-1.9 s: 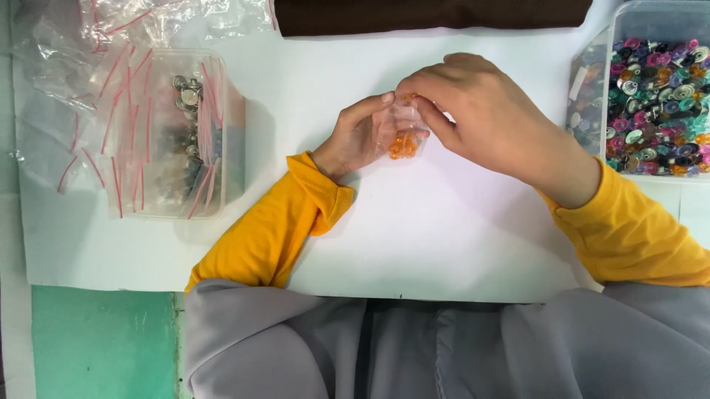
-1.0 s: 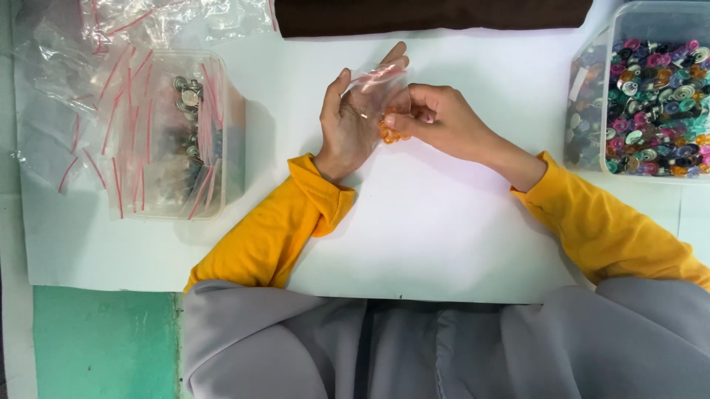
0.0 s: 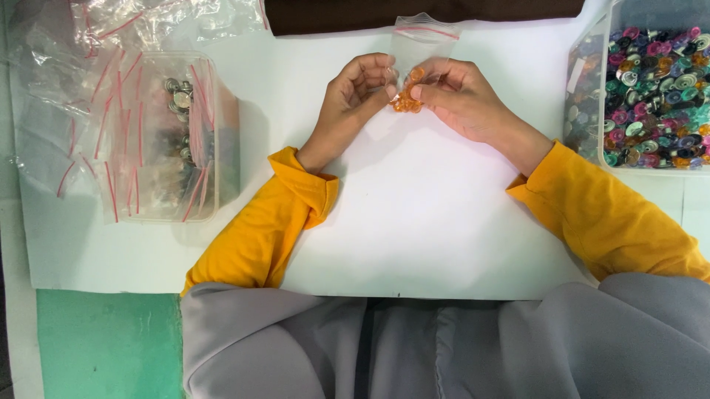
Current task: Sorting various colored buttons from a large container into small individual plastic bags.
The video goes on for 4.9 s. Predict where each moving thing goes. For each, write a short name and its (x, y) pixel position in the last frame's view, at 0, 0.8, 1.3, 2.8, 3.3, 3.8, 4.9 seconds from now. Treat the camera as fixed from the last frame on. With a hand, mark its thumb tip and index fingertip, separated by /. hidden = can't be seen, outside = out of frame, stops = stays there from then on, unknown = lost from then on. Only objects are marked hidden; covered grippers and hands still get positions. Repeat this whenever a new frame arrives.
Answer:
left hand: (394, 90)/(392, 62) (400, 97)/(393, 83) (393, 86)/(391, 87) (401, 99)/(397, 86) (410, 112)/(386, 111) (405, 104)/(407, 96) (410, 105)/(404, 95)
right hand: (413, 92)/(411, 83) (419, 81)/(414, 74) (420, 79)/(429, 78) (421, 91)/(416, 60) (420, 92)/(415, 66) (424, 87)/(423, 76) (414, 91)/(415, 91)

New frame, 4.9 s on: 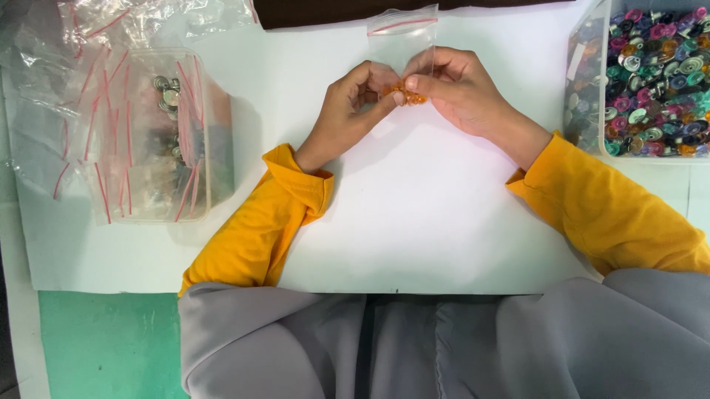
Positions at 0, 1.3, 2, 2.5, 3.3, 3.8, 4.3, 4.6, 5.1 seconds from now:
small zip bag of orange buttons: (403, 60) (397, 69) (395, 74) (398, 77) (411, 79) (421, 69) (418, 91) (416, 93) (404, 98)
left hand: (403, 97)/(397, 86) (393, 86)/(395, 71) (397, 92)/(396, 90) (398, 93)/(398, 78) (398, 102)/(389, 86) (398, 95)/(395, 76) (396, 113)/(401, 99) (392, 114)/(397, 90) (375, 66)/(374, 73)
right hand: (408, 82)/(408, 82) (398, 101)/(401, 78) (404, 91)/(403, 81) (402, 101)/(400, 76) (408, 97)/(402, 72) (411, 91)/(408, 65) (416, 76)/(418, 60) (418, 70)/(424, 67) (419, 68)/(421, 65)

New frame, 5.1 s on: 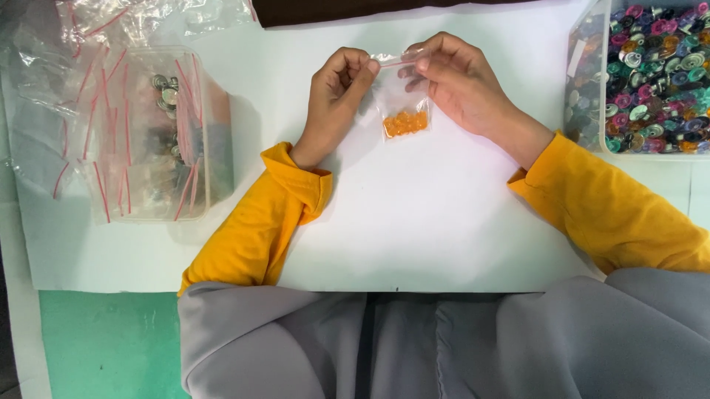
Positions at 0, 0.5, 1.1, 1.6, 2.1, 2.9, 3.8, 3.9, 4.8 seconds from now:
small zip bag of orange buttons: (403, 96) (395, 98) (395, 101) (390, 105) (382, 118) (200, 130) (165, 191) (175, 181) (194, 183)
clear tub of filled zip bags: (163, 133) (163, 133) (163, 133) (163, 133) (163, 133) (152, 140) (243, 161) (239, 163) (244, 161)
left hand: (374, 64)/(372, 72) (370, 64)/(367, 74) (374, 67)/(359, 85) (390, 85)/(386, 71) (383, 83)/(361, 99) (217, 169)/(149, 145) (235, 251)/(216, 217) (237, 250)/(202, 201) (255, 231)/(246, 231)
right hand: (417, 66)/(420, 63) (416, 71)/(429, 73) (416, 71)/(432, 74) (407, 82)/(421, 84) (393, 95)/(395, 83) (240, 116)/(225, 96) (241, 145)/(218, 149) (255, 135)/(232, 140) (259, 134)/(247, 140)

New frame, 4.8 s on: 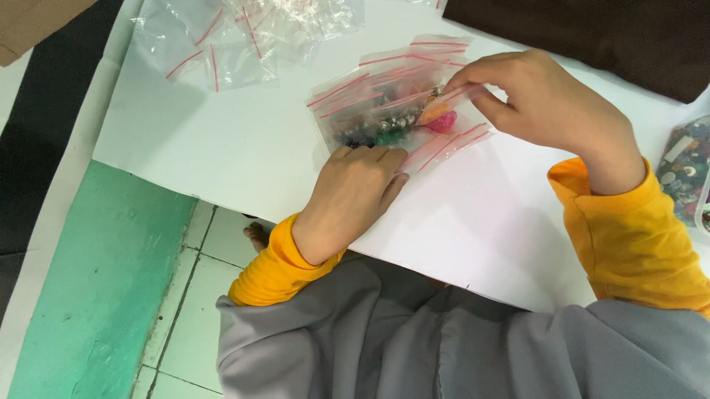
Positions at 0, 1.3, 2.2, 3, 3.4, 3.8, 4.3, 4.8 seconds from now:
small zip bag of orange buttons: (448, 104) (393, 57) (393, 57) hidden hidden hidden hidden hidden
clear tub of filled zip bags: (394, 115) (352, 75) (328, 79) stops
left hand: (399, 177)/(392, 174) (386, 123)/(356, 121) (456, 123)/(452, 106) outside (651, 221)/(709, 151) (706, 178)/outside outside (701, 199)/outside
right hand: (477, 91)/(450, 93) (432, 99)/(416, 42) (489, 130)/(485, 105) outside (697, 226)/outside outside outside outside

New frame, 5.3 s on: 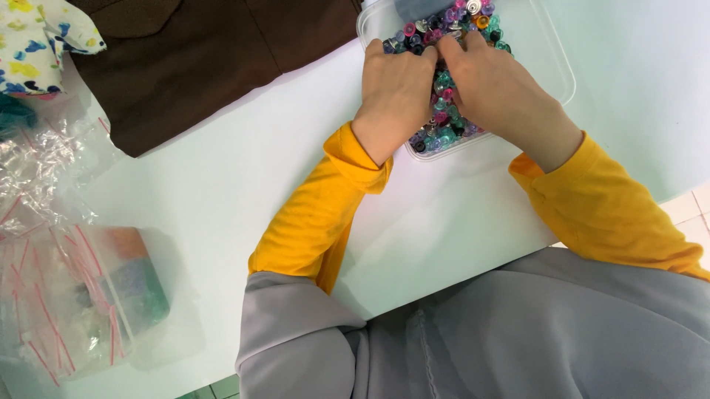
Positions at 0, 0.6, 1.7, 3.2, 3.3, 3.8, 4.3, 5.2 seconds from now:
translucent purple button: hidden hidden hidden hidden hidden (319, 77) (297, 127) (300, 128)
translucent purple button: hidden hidden hidden (449, 42) (450, 27) (351, 97) (320, 131) (316, 120)
left hand: (420, 91)/(428, 65) (443, 93)/outside (406, 76)/(425, 46) (431, 54)/(430, 62) (439, 42)/(446, 43) (317, 80)/(312, 73) (294, 131)/(299, 124) (301, 135)/(299, 126)
right hand: (462, 92)/(449, 58) (491, 37)/(485, 12) (480, 47)/(467, 39) (457, 45)/(449, 33) (455, 29)/(450, 20) (355, 107)/(344, 85) (324, 134)/(317, 129) (324, 126)/(313, 117)

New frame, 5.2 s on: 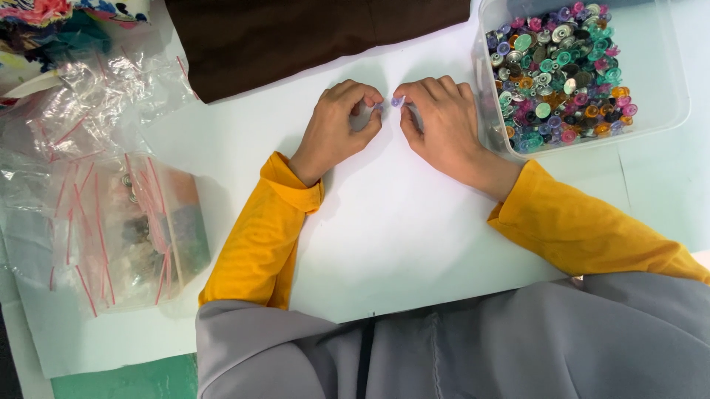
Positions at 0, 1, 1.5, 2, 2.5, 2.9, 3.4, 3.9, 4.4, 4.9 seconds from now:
translucent purple button: hidden hidden hidden hidden (529, 31) (552, 4) (397, 145) (349, 120) stops
left hand: (379, 113)/(381, 103) (379, 118)/(380, 100) (508, 81)/(505, 64) (484, 38)/(481, 36) (504, 46)/(488, 24) (504, 5)/(479, 19) (329, 106)/(327, 100) (314, 126)/(318, 120) (316, 130)/(317, 117) (314, 134)/(318, 120)
right hand: (404, 108)/(397, 97) (403, 114)/(400, 94) (548, 13)/(536, 5) (499, 61)/(513, 57) (544, 26)/(534, 22) (572, 6)/(534, 7) (404, 156)/(387, 145) (351, 119)/(348, 117) (348, 119)/(341, 111) (375, 111)/(372, 94)

